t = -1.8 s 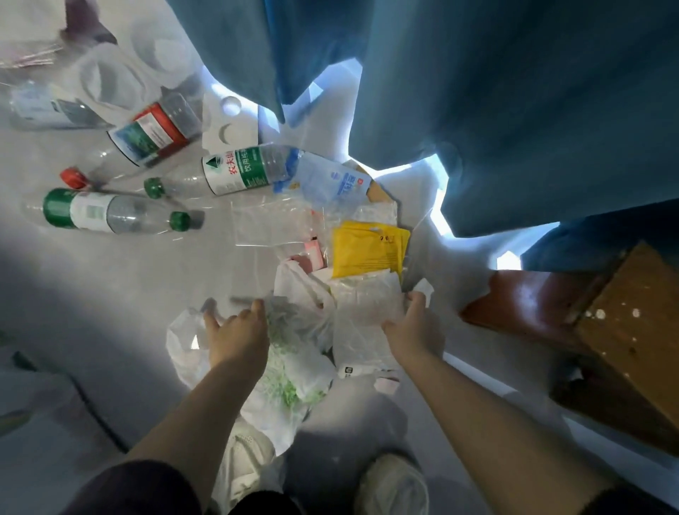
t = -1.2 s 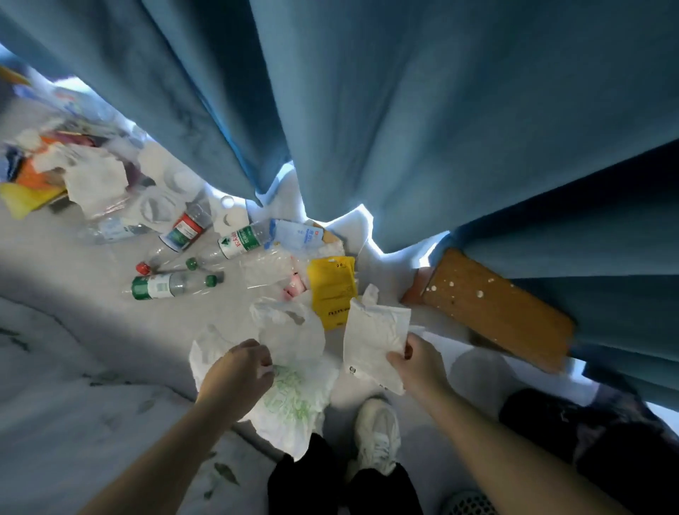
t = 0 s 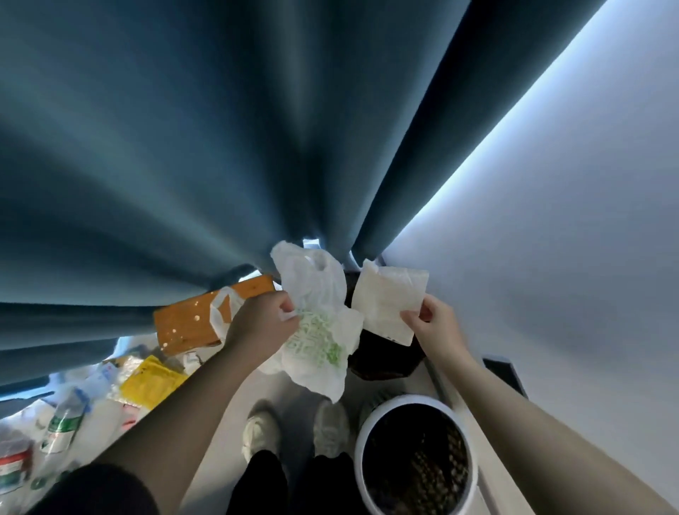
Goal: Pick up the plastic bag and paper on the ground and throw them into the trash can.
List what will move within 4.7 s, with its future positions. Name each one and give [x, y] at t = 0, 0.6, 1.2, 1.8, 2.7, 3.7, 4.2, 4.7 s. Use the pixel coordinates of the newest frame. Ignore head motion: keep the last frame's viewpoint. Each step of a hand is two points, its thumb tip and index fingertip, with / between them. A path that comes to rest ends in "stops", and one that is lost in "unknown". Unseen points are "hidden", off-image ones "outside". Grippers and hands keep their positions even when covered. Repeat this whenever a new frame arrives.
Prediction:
white plastic bag with green print: [312, 329] [332, 307] [379, 306] [367, 323] stops
flat white paper pouch: [388, 301] [392, 318] [383, 306] [376, 296] [376, 296] hidden hidden hidden
yellow packaging bag: [145, 391] [145, 391] [145, 391] [145, 391] [145, 391] [145, 391] [145, 391] [162, 394]
left hand: [300, 314]/[291, 314] [323, 298]/[320, 298] [362, 305]/[362, 279] [359, 323]/[368, 302] [346, 344]/[346, 308] [102, 449]/[85, 421] [155, 396]/[130, 380] [143, 395]/[138, 392]
right hand: [403, 312]/[402, 308] [397, 337]/[415, 332] [404, 328]/[421, 302] [366, 348]/[372, 322] [363, 346]/[370, 316] [153, 431]/[155, 392] [170, 388]/[177, 363] [162, 365]/[166, 362]

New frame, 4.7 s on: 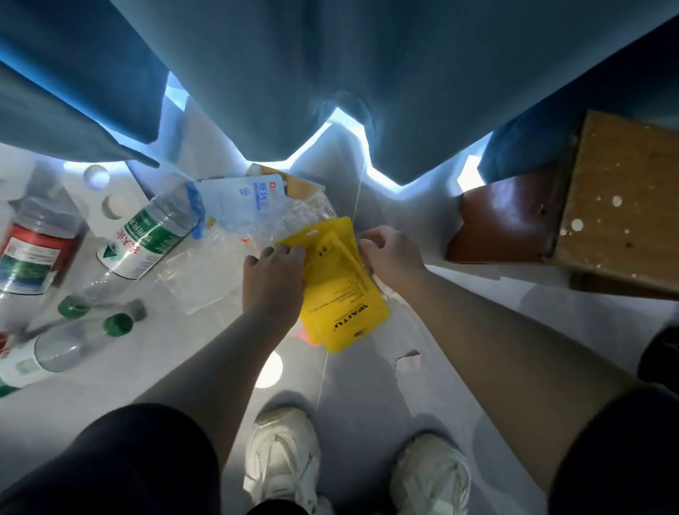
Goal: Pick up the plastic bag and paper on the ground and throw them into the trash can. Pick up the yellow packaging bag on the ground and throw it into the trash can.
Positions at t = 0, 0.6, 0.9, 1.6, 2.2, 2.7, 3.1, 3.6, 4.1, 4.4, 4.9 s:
yellow packaging bag: [337, 289] [315, 324] [302, 413] hidden outside outside stops
yellow packaging bag: [345, 231] [372, 287] [426, 364] outside outside outside stops
square transparent plastic bag: [297, 221] [297, 221] [297, 221] [297, 221] [297, 221] [297, 221] [297, 221] [297, 221] [297, 221] [297, 221] [331, 248]
crumpled white tissue: [398, 271] [398, 271] [398, 271] [398, 271] [398, 271] [398, 271] [398, 271] [398, 271] [398, 271] [398, 271] [409, 312]
left hand: [304, 271]/[299, 260] [285, 318]/[277, 287] [224, 408]/[196, 372] unknown
right hand: [361, 238]/[360, 237] [391, 271]/[397, 274] [502, 353]/[508, 353] unknown

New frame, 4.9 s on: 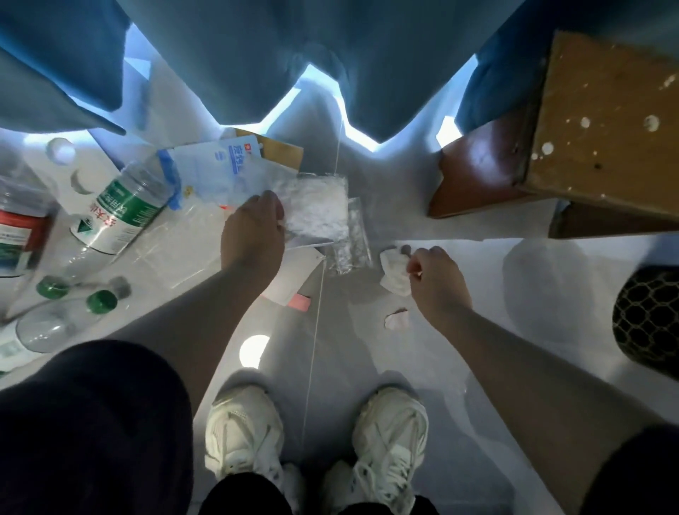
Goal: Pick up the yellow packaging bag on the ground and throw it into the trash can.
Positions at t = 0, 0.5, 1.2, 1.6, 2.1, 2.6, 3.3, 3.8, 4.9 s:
square transparent plastic bag: [313, 209] [327, 235] [424, 285] outside outside outside hidden hidden hidden
crumpled white tissue: [396, 271] [375, 325] [514, 344] outside outside outside outside hidden hidden
flat white card box: [294, 274] [294, 274] [294, 274] [294, 274] [294, 274] [294, 274] [294, 274] [294, 274] [460, 311]
small clear crinkled plastic bag: [350, 242] [350, 242] [350, 242] [350, 242] [350, 242] [350, 242] [350, 242] [350, 242] [542, 293]
left hand: [280, 219]/[276, 214] [286, 254]/[281, 249] [357, 329]/[342, 315] unknown
right hand: [412, 268]/[410, 265] [391, 315]/[405, 298] [580, 364]/[601, 371] outside outside outside outside [373, 315]/[391, 267] [580, 347]/[607, 374]

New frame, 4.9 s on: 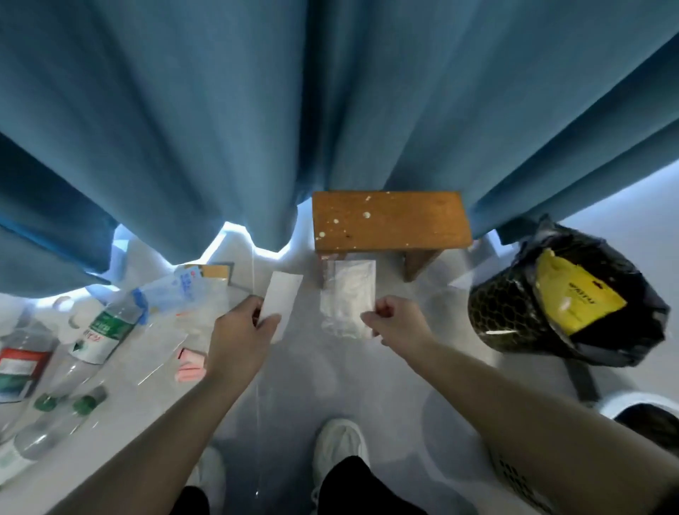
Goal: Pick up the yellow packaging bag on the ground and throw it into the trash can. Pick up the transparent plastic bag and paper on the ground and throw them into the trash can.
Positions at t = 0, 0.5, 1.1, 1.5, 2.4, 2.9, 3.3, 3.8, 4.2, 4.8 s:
flat white card box: [279, 304] [563, 272] [591, 300] hidden hidden hidden hidden hidden hidden hidden
small clear crinkled plastic bag: [348, 298] [620, 289] [574, 312] stops
torn pink packaging strip: [191, 365] [191, 365] [191, 365] [191, 365] [191, 365] [219, 386] [221, 383] [222, 368] [205, 326] [217, 304]
frosted rectangular plastic bag: [217, 306] [217, 306] [217, 306] [217, 306] [217, 306] [211, 328] [216, 324] [220, 319] [236, 318] [263, 310]
left hand: [275, 315]/[261, 328] [551, 279]/[548, 282] [565, 295]/[527, 254] [452, 319]/[436, 258] [190, 396]/[180, 355] [202, 371]/[197, 370] [207, 405]/[193, 381] [200, 373]/[197, 373] [178, 332]/[172, 326] [184, 292]/[191, 285]
right hand: [362, 316]/[373, 323] [646, 313]/[643, 326] [645, 331]/[661, 306] [546, 324]/[557, 279] [243, 366]/[239, 330] [218, 333]/[239, 320] [238, 329]/[245, 331] [241, 325]/[247, 327] [256, 314]/[255, 315] [280, 307]/[281, 308]

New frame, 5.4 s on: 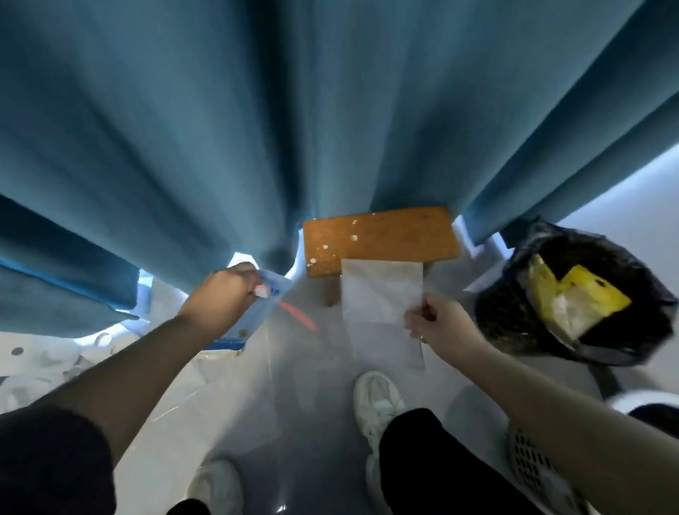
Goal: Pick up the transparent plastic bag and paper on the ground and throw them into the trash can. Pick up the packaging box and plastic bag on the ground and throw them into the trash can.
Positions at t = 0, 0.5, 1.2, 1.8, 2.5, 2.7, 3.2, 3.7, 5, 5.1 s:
torn pink packaging strip: [292, 310] [667, 263] [609, 262] [554, 281] [566, 280] stops
light blue packet: [251, 310] [619, 292] [582, 298] [538, 312] [575, 293] [575, 293] hidden hidden hidden hidden
frosted rectangular plastic bag: [382, 311] [677, 311] [624, 313] [577, 311] [593, 315] [593, 315] [593, 315] [593, 315] [593, 315] hidden
white and brown snack pouch: [219, 315] [219, 315] [219, 315] [219, 315] [219, 315] [219, 315] [219, 315] [219, 315] [485, 269] [543, 277]
clear plastic wrapper: [180, 390] [180, 390] [180, 390] [180, 390] [180, 390] [180, 390] [180, 390] [180, 390] [393, 264] [461, 270]
left hand: [262, 287]/[258, 288] [632, 259]/[632, 264] [596, 264]/[585, 258] [543, 322]/[544, 292] [564, 305]/[566, 257] [487, 324]/[485, 268] [167, 378]/[150, 336] [186, 350]/[168, 322] [390, 242]/[401, 236] [462, 244]/[473, 239]
right hand: [410, 318]/[410, 322] outside [650, 310]/[669, 276] [555, 334]/[560, 305] [582, 313]/[606, 273] [535, 331]/[556, 279] [281, 378]/[282, 328] [232, 354]/[246, 331] [521, 289]/[522, 291] [580, 297]/[584, 300]

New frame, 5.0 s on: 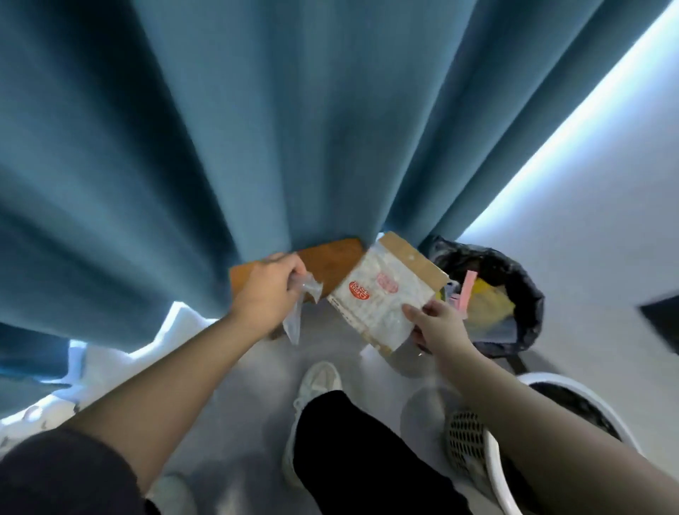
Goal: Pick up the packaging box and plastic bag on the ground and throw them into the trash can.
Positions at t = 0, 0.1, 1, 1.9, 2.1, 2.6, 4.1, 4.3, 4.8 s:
white and brown snack pouch: [386, 293] [434, 292] [482, 303] [482, 303] [482, 303] hidden hidden hidden hidden
clear plastic wrapper: [299, 304] [357, 300] [496, 299] [462, 308] [462, 308] hidden hidden hidden hidden
narrow translucent plastic sleeve: hidden hidden hidden hidden hidden outside [97, 446] [92, 419] [86, 400]
left hand: [292, 286]/[300, 280] [351, 280]/[359, 275] [509, 301]/[504, 267] [255, 382]/[252, 313] [11, 508]/[2, 418] outside [40, 438]/[27, 421] [70, 419]/[43, 410] [82, 422]/[58, 407]
right hand: [406, 310]/[407, 311] [454, 308]/[457, 311] [543, 341]/[561, 311] [358, 351]/[354, 293] [158, 420]/[149, 351] outside [116, 428]/[115, 428] [115, 408]/[110, 400] [112, 391]/[106, 385]

